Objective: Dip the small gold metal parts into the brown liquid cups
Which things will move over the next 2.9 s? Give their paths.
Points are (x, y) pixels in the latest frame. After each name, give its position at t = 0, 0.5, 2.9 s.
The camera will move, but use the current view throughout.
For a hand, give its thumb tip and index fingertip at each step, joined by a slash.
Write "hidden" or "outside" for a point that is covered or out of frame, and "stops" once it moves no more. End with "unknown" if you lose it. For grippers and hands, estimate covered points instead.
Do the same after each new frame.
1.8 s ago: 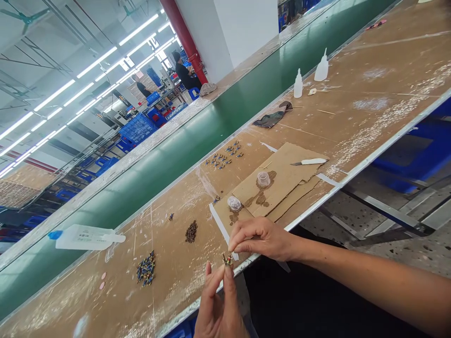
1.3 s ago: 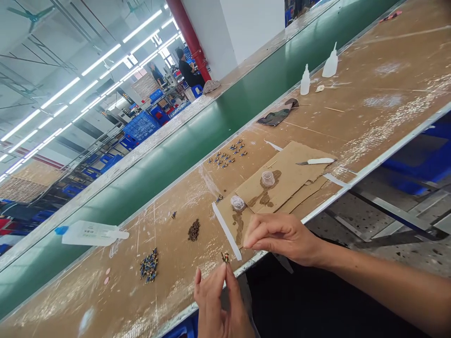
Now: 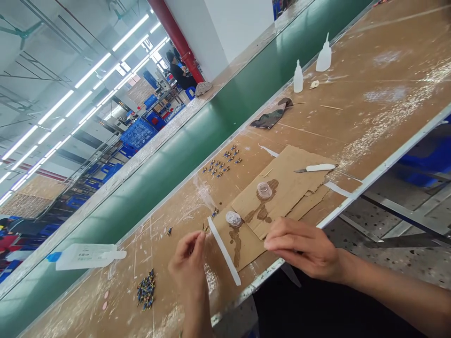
small gold and blue metal part: (204, 227) (210, 206) (249, 301)
left hand: (204, 235)/(200, 235) (209, 209)/(208, 211) (245, 312)/(250, 315)
right hand: (276, 251)/(267, 250) (275, 251)/(265, 248) (248, 299)/(248, 300)

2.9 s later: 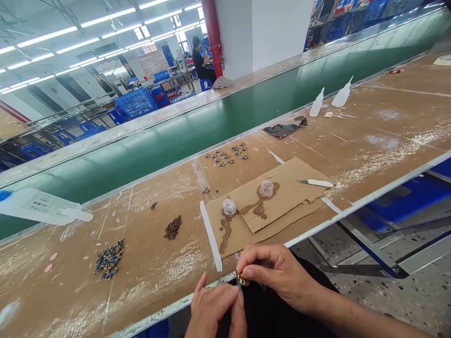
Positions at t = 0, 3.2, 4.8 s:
right hand: (243, 275)/(239, 279) (279, 233)/(270, 233) unknown

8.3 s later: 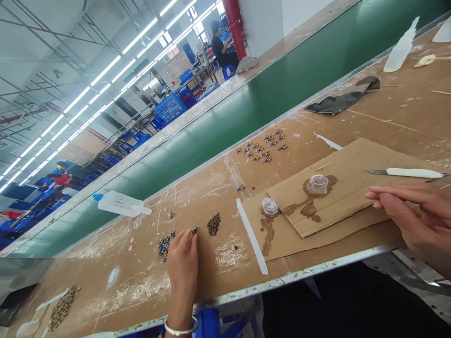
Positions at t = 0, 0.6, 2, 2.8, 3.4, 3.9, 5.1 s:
small gold and blue metal part: (195, 229) hidden (330, 169) (340, 165) (344, 165) (333, 172) (240, 241)
left hand: (194, 236)/(195, 231) (193, 233)/(194, 235) (325, 173)/(307, 173) (335, 169)/(316, 172) (336, 170)/(324, 175) (325, 178)/(303, 178) (240, 245)/(231, 251)

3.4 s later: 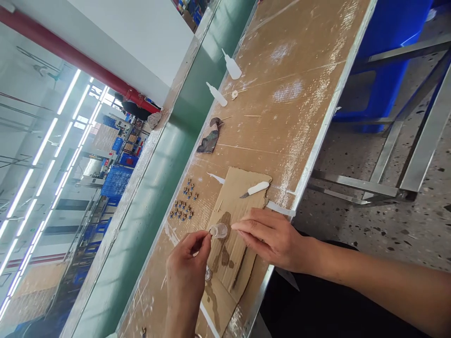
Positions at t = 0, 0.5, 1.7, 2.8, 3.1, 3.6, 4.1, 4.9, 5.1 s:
small gold and blue metal part: (211, 234) (195, 262) outside outside outside outside outside outside (174, 259)
left hand: (212, 237)/(211, 240) (194, 268)/(190, 267) outside outside outside outside unknown
right hand: (242, 233)/(234, 231) (242, 234)/(232, 233) (230, 306)/(218, 309) (232, 305)/(218, 308) (233, 304)/(219, 305) outside outside outside (223, 281)/(211, 288)

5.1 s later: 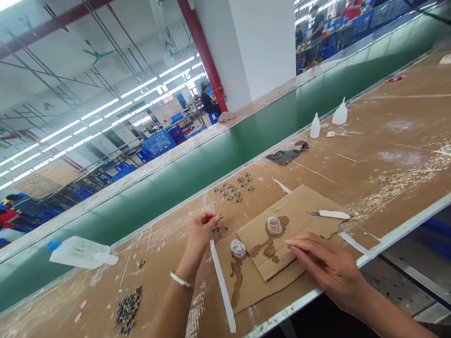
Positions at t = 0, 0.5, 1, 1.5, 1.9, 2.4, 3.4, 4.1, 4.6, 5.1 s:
small gold and blue metal part: (142, 264) (142, 264) (142, 264) (142, 264) (142, 264) (142, 264) (142, 264) (155, 268) (168, 272) (226, 237)
left hand: (218, 215)/(217, 220) (220, 201)/(217, 201) (162, 297)/(166, 300) (179, 287)/(185, 287) (189, 305)/(192, 301) outside/(201, 318) outside/(165, 329) (148, 265)/(144, 262) (174, 272)/(167, 269) (247, 233)/(234, 230)

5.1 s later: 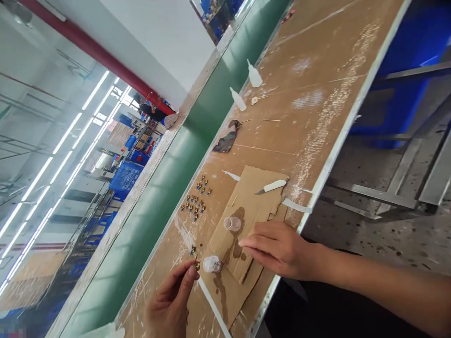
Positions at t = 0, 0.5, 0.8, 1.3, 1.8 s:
small gold and blue metal part: (197, 266) (224, 226) (228, 224) (230, 222) (226, 226)
left hand: (196, 269)/(192, 264) (225, 229)/(224, 230) (227, 225)/(226, 228) (231, 222)/(231, 226) (228, 228)/(225, 231)
right hand: (250, 251)/(244, 249) (254, 243)/(246, 241) (256, 240)/(251, 243) (256, 239)/(251, 242) (260, 238)/(252, 240)

